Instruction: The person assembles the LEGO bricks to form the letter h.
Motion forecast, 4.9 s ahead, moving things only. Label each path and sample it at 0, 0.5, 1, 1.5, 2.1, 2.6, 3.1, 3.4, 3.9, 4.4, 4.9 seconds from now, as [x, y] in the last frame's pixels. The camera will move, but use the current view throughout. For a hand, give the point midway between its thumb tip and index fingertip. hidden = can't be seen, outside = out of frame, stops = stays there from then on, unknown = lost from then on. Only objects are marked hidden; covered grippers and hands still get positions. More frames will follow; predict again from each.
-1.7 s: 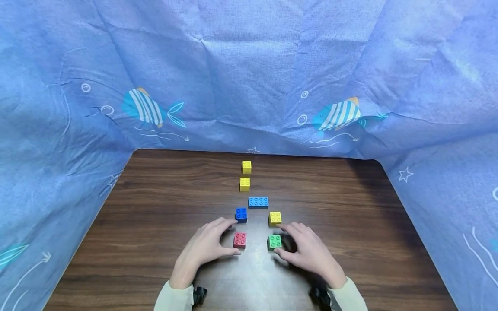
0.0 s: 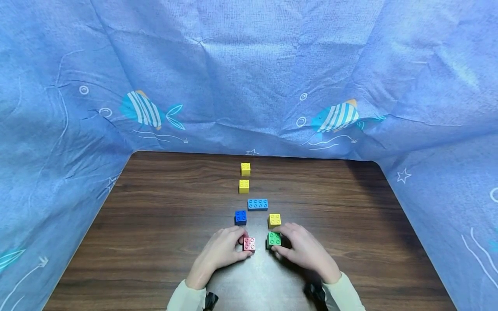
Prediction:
green square LEGO brick: [274, 239] [265, 237] [259, 237] [256, 238] [256, 241] stops
right hand: [272, 242] [262, 240] [257, 243] [255, 244] [254, 246] stops

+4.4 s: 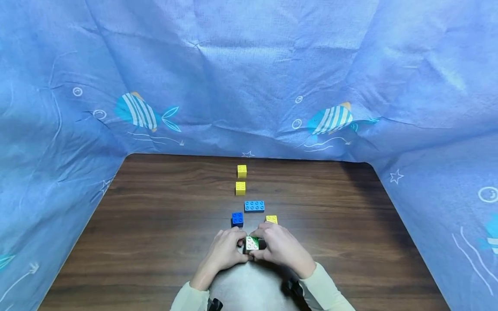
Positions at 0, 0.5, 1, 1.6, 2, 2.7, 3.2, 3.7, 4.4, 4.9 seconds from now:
green square LEGO brick: [252, 244] [252, 244] [251, 244] [217, 218] [185, 205] stops
left hand: [245, 255] [246, 256] [246, 256] [218, 228] [187, 214] [187, 218] [186, 214] [194, 199] [239, 218] [239, 224]
right hand: [250, 249] [252, 250] [251, 249] [262, 235] [278, 240] [277, 241] [279, 239] [279, 231] [271, 222] [270, 223]

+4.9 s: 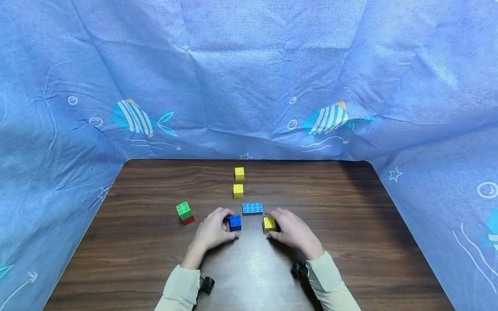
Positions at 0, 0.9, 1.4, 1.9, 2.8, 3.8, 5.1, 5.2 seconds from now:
dark blue square LEGO brick: [235, 222] [237, 225] [251, 236] [253, 240] [253, 240] [252, 242] hidden hidden
yellow square LEGO brick: [268, 224] [269, 223] [269, 223] [269, 224] [264, 224] [255, 234] stops
left hand: [236, 226] [238, 229] [251, 241] [253, 244] stops
right hand: [267, 225] [268, 226] [267, 226] [268, 226] [262, 228] [253, 240] stops

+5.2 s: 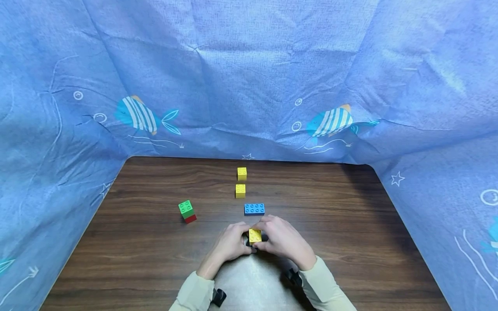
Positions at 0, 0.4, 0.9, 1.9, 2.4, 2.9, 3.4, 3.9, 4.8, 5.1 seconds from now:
red square LEGO brick: [190, 219] [190, 219] [190, 219] [190, 219] [190, 219] [190, 219] [190, 219] [191, 217] [207, 221] [222, 230]
green square LEGO brick: [186, 209] [186, 209] [186, 209] [186, 209] [186, 209] [186, 209] [186, 209] [186, 207] [204, 211] [219, 220]
dark blue square LEGO brick: hidden hidden hidden hidden [255, 241] [275, 232] [289, 232] [289, 233] [281, 237] [276, 240]
yellow square LEGO brick: [255, 236] [256, 236] [256, 236] [256, 236] [260, 235] [282, 224] [295, 224] [295, 225] [289, 229] [283, 231]
left hand: [254, 246] [255, 245] [255, 245] [254, 246] [246, 237] [198, 203] [183, 204] [184, 209] [205, 213] [220, 222]
right hand: [252, 242] [253, 240] [253, 240] [253, 241] [257, 239] [280, 229] [294, 227] [293, 228] [286, 233] [280, 237]

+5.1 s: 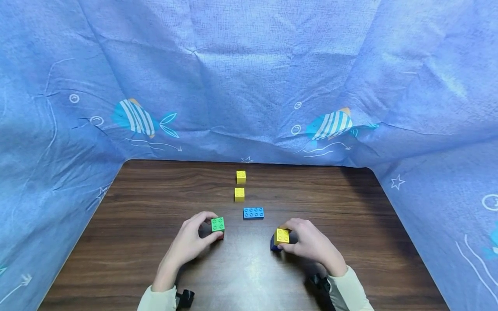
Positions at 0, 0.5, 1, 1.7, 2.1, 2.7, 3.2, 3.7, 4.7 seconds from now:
green square LEGO brick: [218, 225] [233, 245] [236, 249] [234, 252] stops
dark blue square LEGO brick: [275, 244] [269, 253] [267, 254] [269, 257] [270, 257] [271, 261] stops
yellow square LEGO brick: [282, 236] [276, 247] [274, 248] [277, 252] stops
left hand: [219, 227] [236, 250] [238, 255] [236, 257] stops
right hand: [280, 242] [273, 252] [271, 255] [274, 258] [274, 258] [273, 253] [262, 207] [252, 212] [254, 215]

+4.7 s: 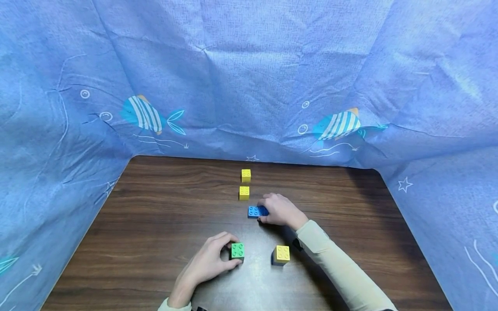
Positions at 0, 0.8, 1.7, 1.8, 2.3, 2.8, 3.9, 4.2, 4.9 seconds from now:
green square LEGO brick: [237, 251] [245, 251] [256, 250] [257, 251] [256, 251] hidden [258, 250] [257, 250] hidden
light blue long LEGO brick: [258, 212] [258, 211] [266, 229] [266, 236] [271, 249] stops
left hand: [241, 257] [248, 257] [259, 255] [259, 255] [264, 256] stops
right hand: [258, 214] [259, 214] [267, 234] [266, 241] [272, 254] stops

